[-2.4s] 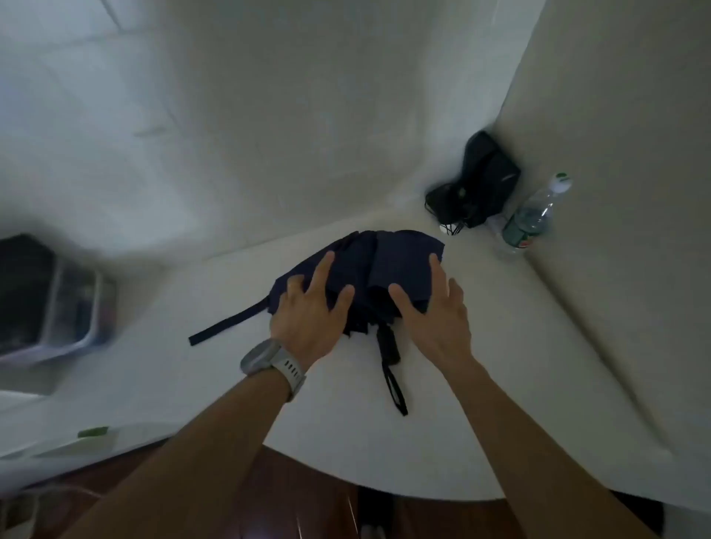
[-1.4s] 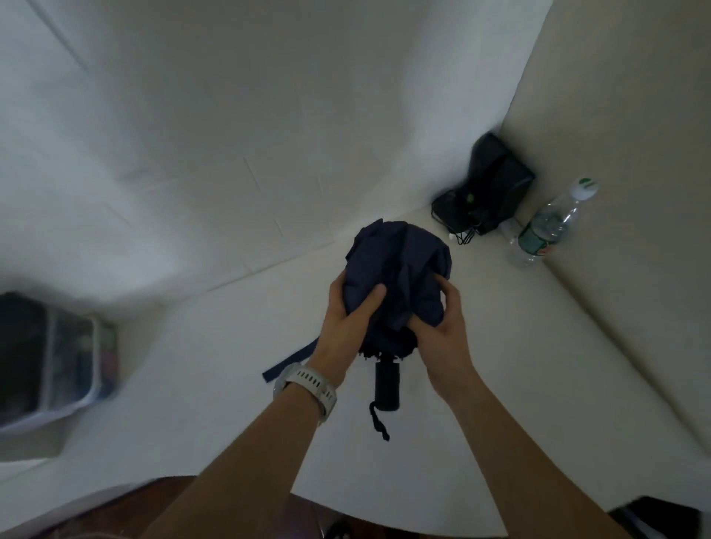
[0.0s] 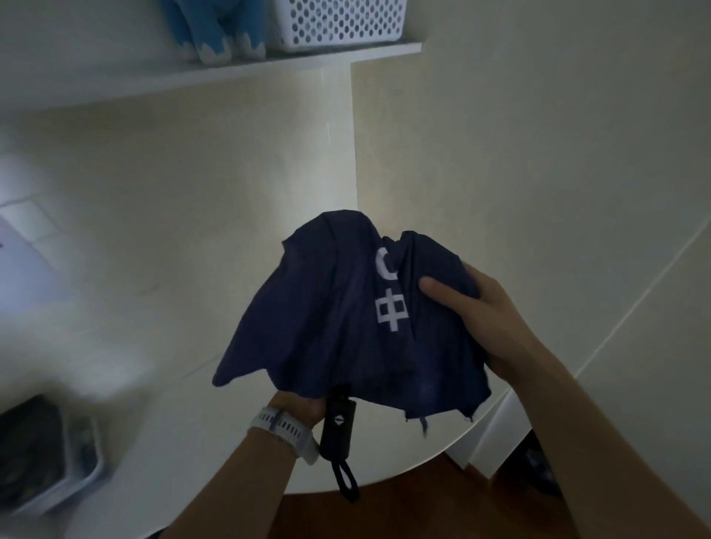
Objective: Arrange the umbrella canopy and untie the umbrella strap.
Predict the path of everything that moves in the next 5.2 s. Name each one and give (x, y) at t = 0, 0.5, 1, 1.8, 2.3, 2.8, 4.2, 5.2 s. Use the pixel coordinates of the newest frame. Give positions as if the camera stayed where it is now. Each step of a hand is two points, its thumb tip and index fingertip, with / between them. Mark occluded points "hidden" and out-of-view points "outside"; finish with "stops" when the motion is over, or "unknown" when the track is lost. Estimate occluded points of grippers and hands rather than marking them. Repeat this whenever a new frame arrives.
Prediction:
navy folding umbrella: (353, 322) (345, 314) (337, 308) (316, 272) (314, 273) (287, 268) (300, 280) (290, 225)

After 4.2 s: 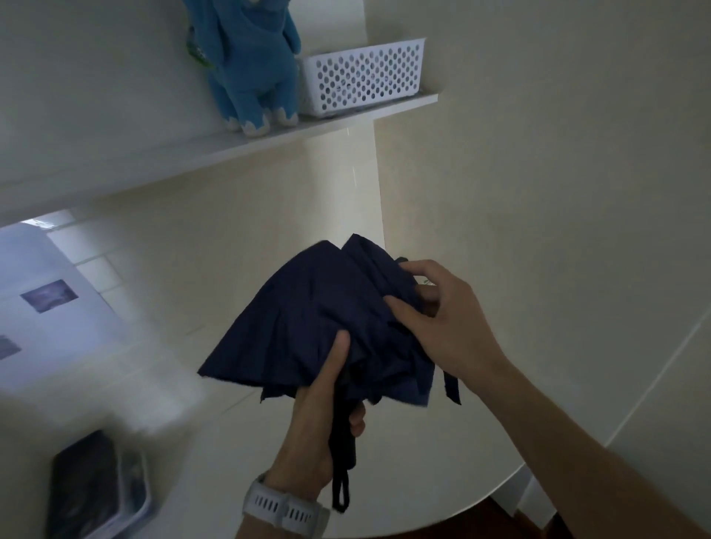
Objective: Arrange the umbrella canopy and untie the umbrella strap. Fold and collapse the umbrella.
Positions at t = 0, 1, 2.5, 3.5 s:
navy folding umbrella: (333, 328) (323, 281) (310, 297) (396, 293)
left hand: (341, 332)/(364, 362) (331, 294)/(346, 336) (329, 311)/(347, 357) (388, 338)/(355, 277)
right hand: (386, 301)/(393, 272) (411, 278)/(417, 261) (373, 298)/(410, 267) (367, 312)/(374, 291)

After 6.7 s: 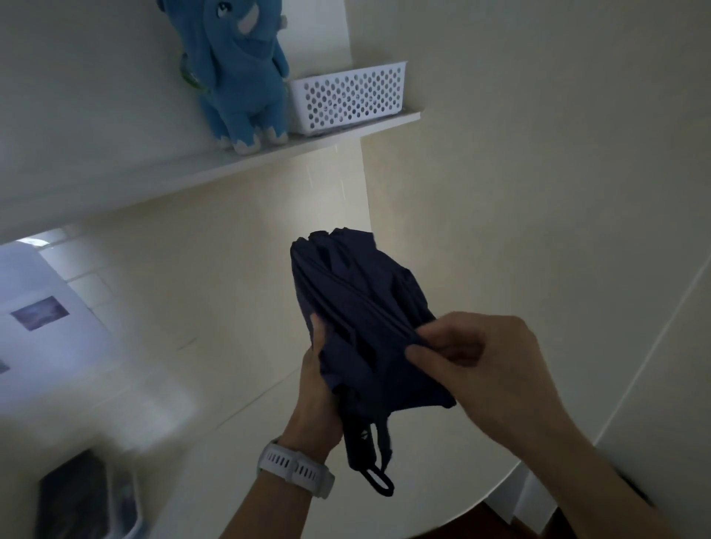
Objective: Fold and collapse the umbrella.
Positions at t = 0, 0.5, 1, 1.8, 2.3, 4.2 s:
navy folding umbrella: (364, 328) (360, 333) (358, 345) (398, 391) (415, 431) (398, 368)
left hand: (330, 313)/(358, 329) (386, 347)/(380, 343) (397, 398)/(378, 374) (394, 426)/(402, 406) (383, 464)/(413, 417) (358, 414)/(332, 370)
right hand: (410, 352)/(408, 343) (394, 341)/(402, 336) (427, 349)/(428, 358) (480, 349)/(428, 302) (410, 366)/(441, 363) (478, 400)/(433, 377)

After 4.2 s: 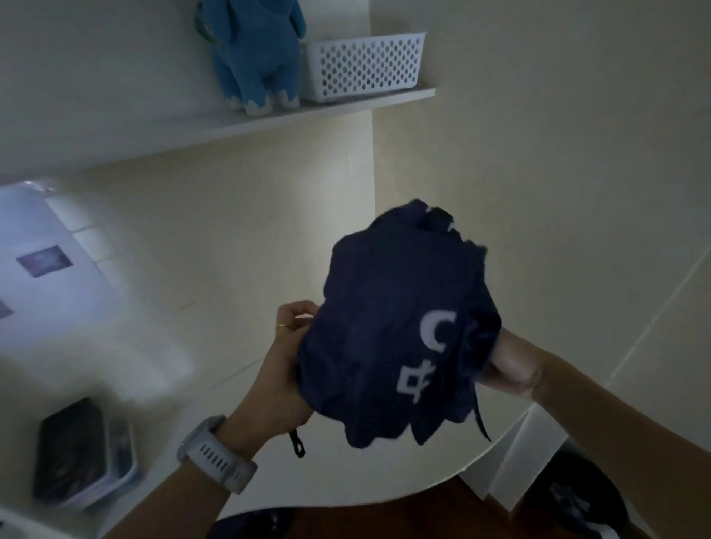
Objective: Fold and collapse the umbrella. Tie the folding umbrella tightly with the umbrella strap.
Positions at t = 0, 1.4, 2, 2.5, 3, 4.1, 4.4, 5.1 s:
navy folding umbrella: (394, 328) (347, 353) (397, 383) (415, 397) (404, 392) (406, 416) (424, 443) (436, 436)
left hand: (353, 365)/(331, 329) (273, 328)/(357, 367) (354, 420)/(371, 324) (346, 422)/(398, 377) (347, 430)/(389, 361) (424, 466)/(413, 406) (408, 463)/(408, 461) (404, 460)/(389, 442)
right hand: (467, 357)/(427, 339) (412, 309)/(405, 317) (363, 297)/(357, 299) (402, 312)/(390, 290) (418, 349)/(423, 345) (405, 444)/(418, 398) (418, 458)/(385, 403) (411, 346)/(408, 363)

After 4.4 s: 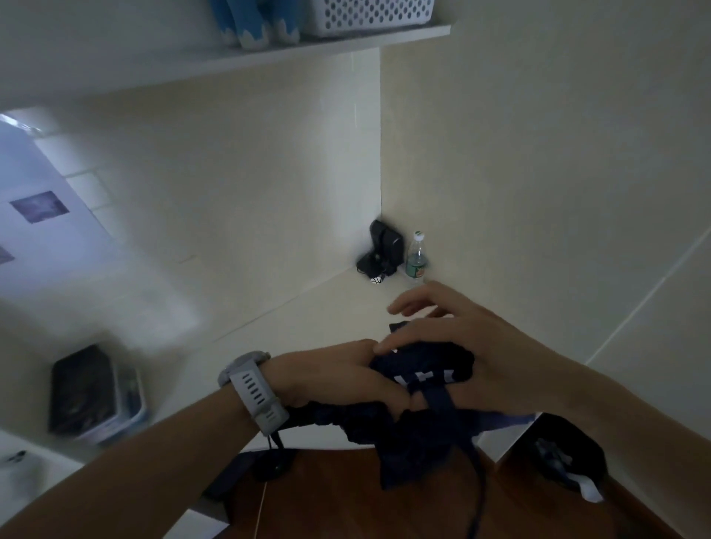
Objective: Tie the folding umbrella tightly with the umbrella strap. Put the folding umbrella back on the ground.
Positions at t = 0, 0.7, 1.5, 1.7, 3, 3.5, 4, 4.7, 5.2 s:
navy folding umbrella: (417, 389) (430, 385) (398, 376) (393, 383) (391, 362) (405, 352) (405, 352) (393, 350) (363, 308)
left hand: (400, 407)/(400, 405) (397, 406)/(383, 389) (395, 421)/(380, 337) (397, 418)/(388, 385) (388, 394)/(380, 332) (409, 378)/(400, 323) (404, 368)/(380, 332) (408, 366)/(386, 329) (373, 293)/(371, 278)
right hand: (410, 401)/(380, 350) (409, 297)/(405, 315) (392, 337)/(385, 340) (396, 353)/(385, 351) (406, 361)/(432, 358) unknown

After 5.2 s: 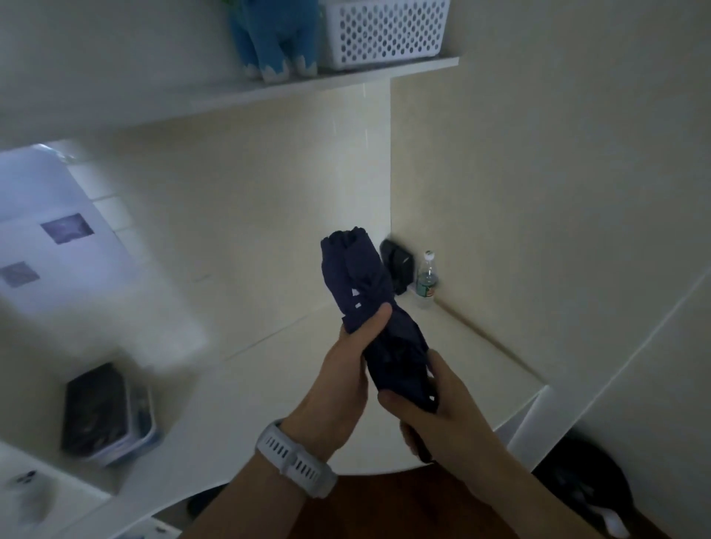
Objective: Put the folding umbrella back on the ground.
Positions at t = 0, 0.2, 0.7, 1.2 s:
navy folding umbrella: (380, 328) (361, 347) (341, 361) (364, 346)
left hand: (392, 313)/(388, 298) (337, 273)/(361, 278) (329, 297)/(328, 329) (345, 313)/(356, 326)
right hand: (381, 393)/(394, 357) (382, 415)/(378, 396) (349, 401)/(360, 359) (385, 375)/(393, 343)

